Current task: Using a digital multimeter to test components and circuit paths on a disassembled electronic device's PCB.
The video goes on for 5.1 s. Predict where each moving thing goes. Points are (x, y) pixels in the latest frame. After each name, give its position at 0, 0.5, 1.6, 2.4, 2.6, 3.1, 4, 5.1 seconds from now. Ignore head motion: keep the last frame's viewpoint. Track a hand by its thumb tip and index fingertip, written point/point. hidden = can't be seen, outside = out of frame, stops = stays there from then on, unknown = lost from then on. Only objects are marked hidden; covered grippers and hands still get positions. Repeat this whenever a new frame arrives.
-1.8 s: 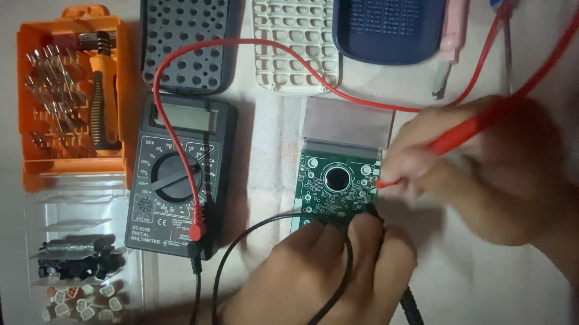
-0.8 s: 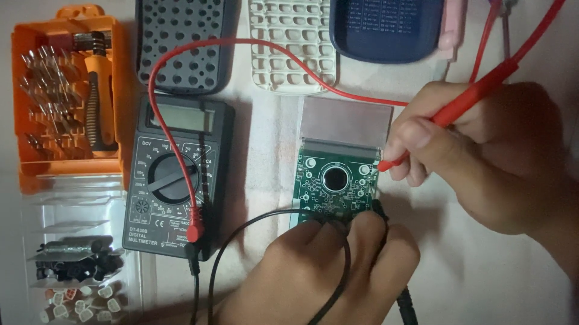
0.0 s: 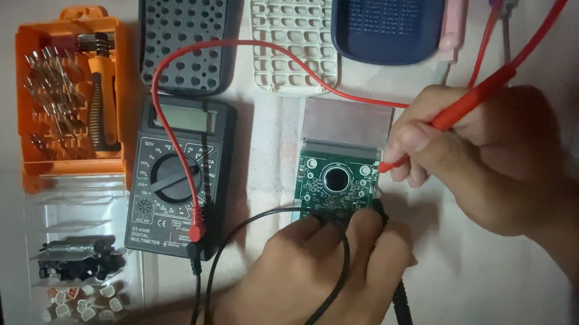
red multimeter probe: (452, 113) (461, 112) (461, 104) (461, 109) (461, 108) (457, 116) (453, 122) (455, 146)
black multimeter probe: (392, 255) (393, 255) (391, 241) (391, 241) (391, 242) (390, 241) outside outside
left hand: (397, 235)/(371, 251) (379, 234)/(372, 249) (368, 224)/(372, 234) (369, 225)/(380, 217) (368, 224)/(375, 230) (370, 223)/(378, 217) outside/(442, 307) (393, 290)/(395, 267)
right hand: (408, 122)/(394, 161) (411, 118)/(398, 155) (410, 109)/(394, 148) (413, 112)/(395, 151) (413, 112)/(395, 154) (407, 122)/(395, 163) (408, 135)/(409, 166) (411, 162)/(400, 187)

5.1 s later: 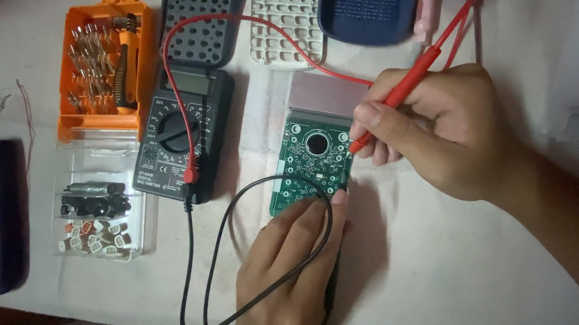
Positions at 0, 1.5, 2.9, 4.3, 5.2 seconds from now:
red multimeter probe: (399, 94) (387, 113) (387, 107) (397, 118) (388, 134)
black multimeter probe: (337, 253) (340, 238) (285, 161) (312, 268) (307, 259)
left hand: (343, 221)/(343, 197) (345, 195)/(340, 184) (319, 164)/(322, 159) (314, 264)/(330, 225) (323, 245)/(323, 219)
right hand: (361, 107)/(359, 137) (353, 127)/(355, 150) (355, 121)/(354, 147) (359, 136)/(353, 157) (351, 150)/(347, 170)

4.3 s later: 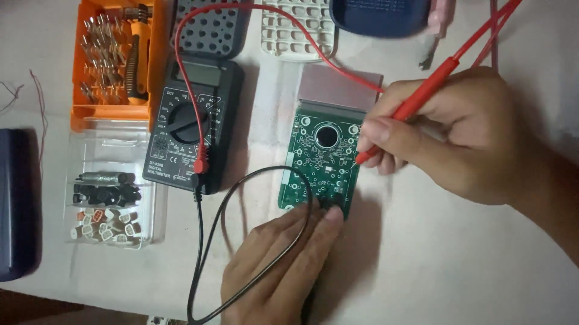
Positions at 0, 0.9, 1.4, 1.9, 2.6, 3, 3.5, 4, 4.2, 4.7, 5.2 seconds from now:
red multimeter probe: (410, 107) (401, 123) (402, 123) (401, 124) (400, 129) (402, 129) (400, 130) (405, 135) (401, 135) (400, 141) (401, 143)
black multimeter probe: (322, 255) (316, 247) (312, 252) (310, 249) (306, 236) (307, 224) (301, 222) (284, 260) (290, 260) (289, 255) (288, 254)
left hand: (324, 251)/(340, 214) (332, 234)/(332, 208) (335, 238)/(333, 207) (334, 245)/(331, 206) (333, 222)/(327, 199) (338, 201)/(330, 189) (334, 201)/(327, 188) (311, 245)/(314, 217) (320, 242)/(313, 222) (315, 237)/(310, 219) (309, 244)/(309, 214)
right hand: (370, 125)/(363, 146) (362, 138)/(358, 159) (360, 139)/(359, 159) (358, 140)/(358, 160) (356, 144)/(359, 160) (357, 145)/(363, 166) (354, 145)/(364, 167) (349, 154)/(342, 166) (347, 153)/(342, 169) (346, 162)/(341, 169) (342, 166)/(344, 175)

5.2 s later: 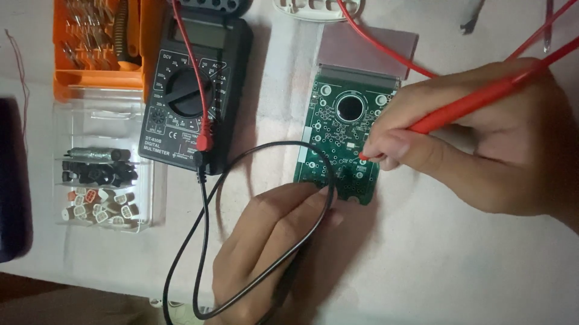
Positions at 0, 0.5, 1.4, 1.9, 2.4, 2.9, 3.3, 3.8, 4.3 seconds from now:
red multimeter probe: (449, 113) (446, 115) (427, 115) (416, 119) (442, 87) (419, 115) stops
black multimeter probe: (306, 242) (305, 239) (302, 233) (307, 181) (264, 221) (316, 250) (312, 252) stops
left hand: (330, 230)/(331, 196) (333, 224)/(332, 197) (337, 210)/(332, 183) (336, 175)/(329, 160) (315, 203)/(300, 178) (333, 236)/(334, 214) (322, 236)/(337, 206) (330, 231)/(335, 206) (330, 226)/(332, 202)
right hand: (372, 141)/(371, 151) (372, 140)/(369, 151) (363, 145)/(372, 149) (362, 148)/(368, 147) (378, 119)/(373, 134) (355, 149)/(361, 150) (354, 150)/(361, 150) (352, 155)/(359, 146) (349, 153)/(363, 156)

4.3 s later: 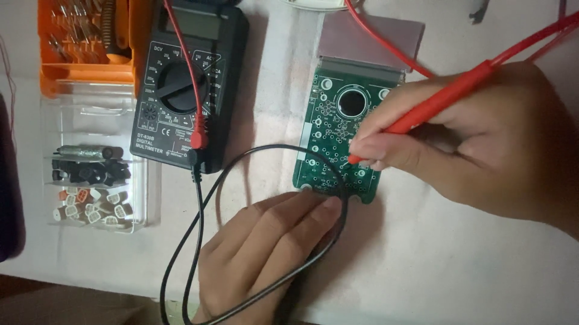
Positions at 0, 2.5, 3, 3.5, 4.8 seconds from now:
red multimeter probe: (425, 110) hidden hidden (435, 91) (425, 88)
black multimeter probe: (313, 253) (340, 257) (341, 255) (340, 258) (349, 300)
left hand: (333, 228)/(335, 202) (361, 225)/(358, 203) (364, 223)/(359, 199) (362, 229)/(359, 200) (353, 278)/(358, 246)

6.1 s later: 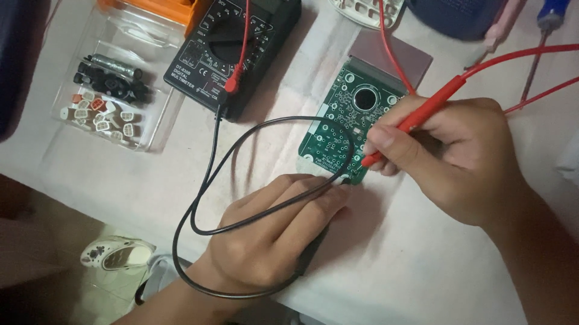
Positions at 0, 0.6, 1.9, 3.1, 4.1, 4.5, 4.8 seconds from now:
black multimeter probe: (321, 233) (323, 227) (310, 223) (308, 222) (301, 224) stops
left hand: (341, 200)/(342, 191) (345, 199)/(342, 189) (331, 203)/(332, 184) (330, 199)/(332, 181) (322, 203)/(325, 181) (321, 197)/(323, 175) (314, 196)/(325, 173)
right hand: (377, 130)/(372, 146) (375, 130)/(371, 146) (377, 124)/(369, 141) (373, 126)/(365, 143) (379, 119)/(368, 141) (370, 123)/(364, 137) (370, 124)/(365, 139)

